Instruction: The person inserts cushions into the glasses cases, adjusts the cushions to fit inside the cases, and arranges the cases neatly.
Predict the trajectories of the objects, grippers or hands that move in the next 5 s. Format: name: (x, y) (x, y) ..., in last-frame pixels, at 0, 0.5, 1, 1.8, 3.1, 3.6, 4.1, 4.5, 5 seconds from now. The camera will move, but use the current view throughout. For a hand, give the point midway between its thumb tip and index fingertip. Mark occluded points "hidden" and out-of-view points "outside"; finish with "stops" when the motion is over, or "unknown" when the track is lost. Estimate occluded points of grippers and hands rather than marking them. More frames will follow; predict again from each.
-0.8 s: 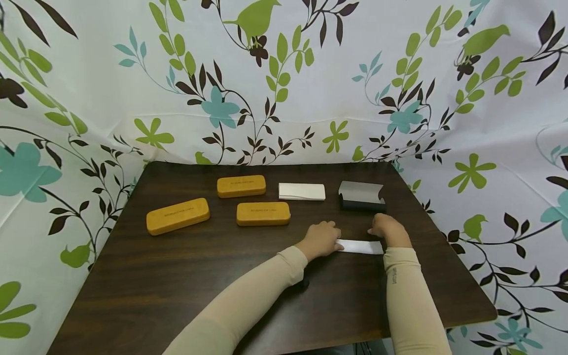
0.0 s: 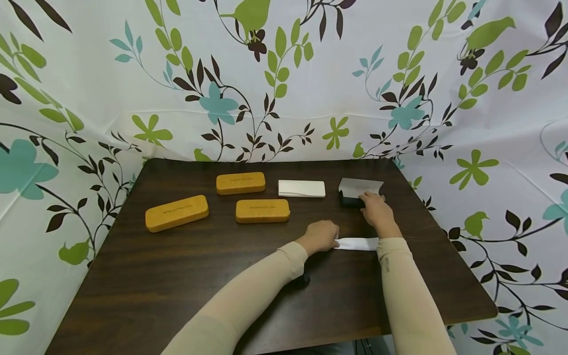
black folding glasses case with grey lining: (359, 194) (359, 194) (357, 196) (355, 198) (349, 203) (347, 206) (344, 209) (340, 211) (337, 213)
folded white cloth cushion: (358, 244) (356, 242) (354, 243) (349, 244) (342, 247) (339, 247) (336, 249) (333, 249) (327, 250)
left hand: (336, 247) (336, 245) (334, 246) (331, 247) (322, 249) (319, 250) (317, 252) (312, 252) (307, 253)
right hand: (361, 204) (359, 204) (357, 208) (353, 210) (348, 215) (345, 219) (341, 223) (338, 225) (334, 228)

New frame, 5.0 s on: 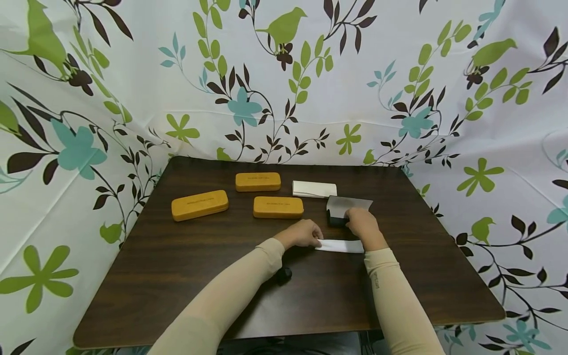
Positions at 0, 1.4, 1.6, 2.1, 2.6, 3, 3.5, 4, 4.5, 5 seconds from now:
black folding glasses case with grey lining: (349, 212) (336, 215) stops
folded white cloth cushion: (340, 246) (329, 246) (329, 247) (328, 246) (327, 247) (327, 241) (330, 233) (338, 221) (339, 214) (339, 216)
left hand: (321, 247) (310, 247) (309, 247) (309, 247) (308, 246) (306, 241) (312, 234) (319, 218) (321, 213) (324, 214)
right hand: (346, 225) (333, 229) (332, 229) (351, 240) (346, 254) (347, 246) (348, 238) (354, 225) (356, 218) (355, 219)

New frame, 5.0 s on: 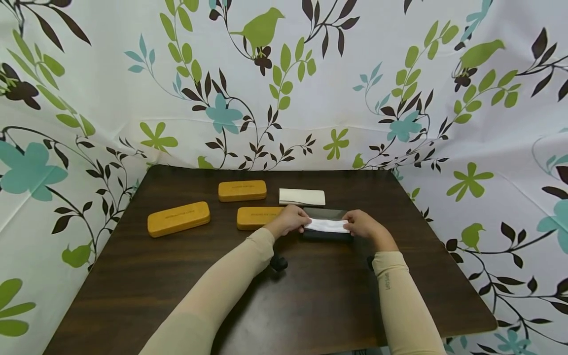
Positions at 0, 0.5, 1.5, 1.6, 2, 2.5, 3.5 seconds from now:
left hand: (310, 224) (306, 225) (307, 211) (310, 206) (313, 215) (312, 224) (313, 234)
right hand: (343, 228) (342, 227) (346, 213) (344, 209) (336, 217) (336, 220) (338, 234)

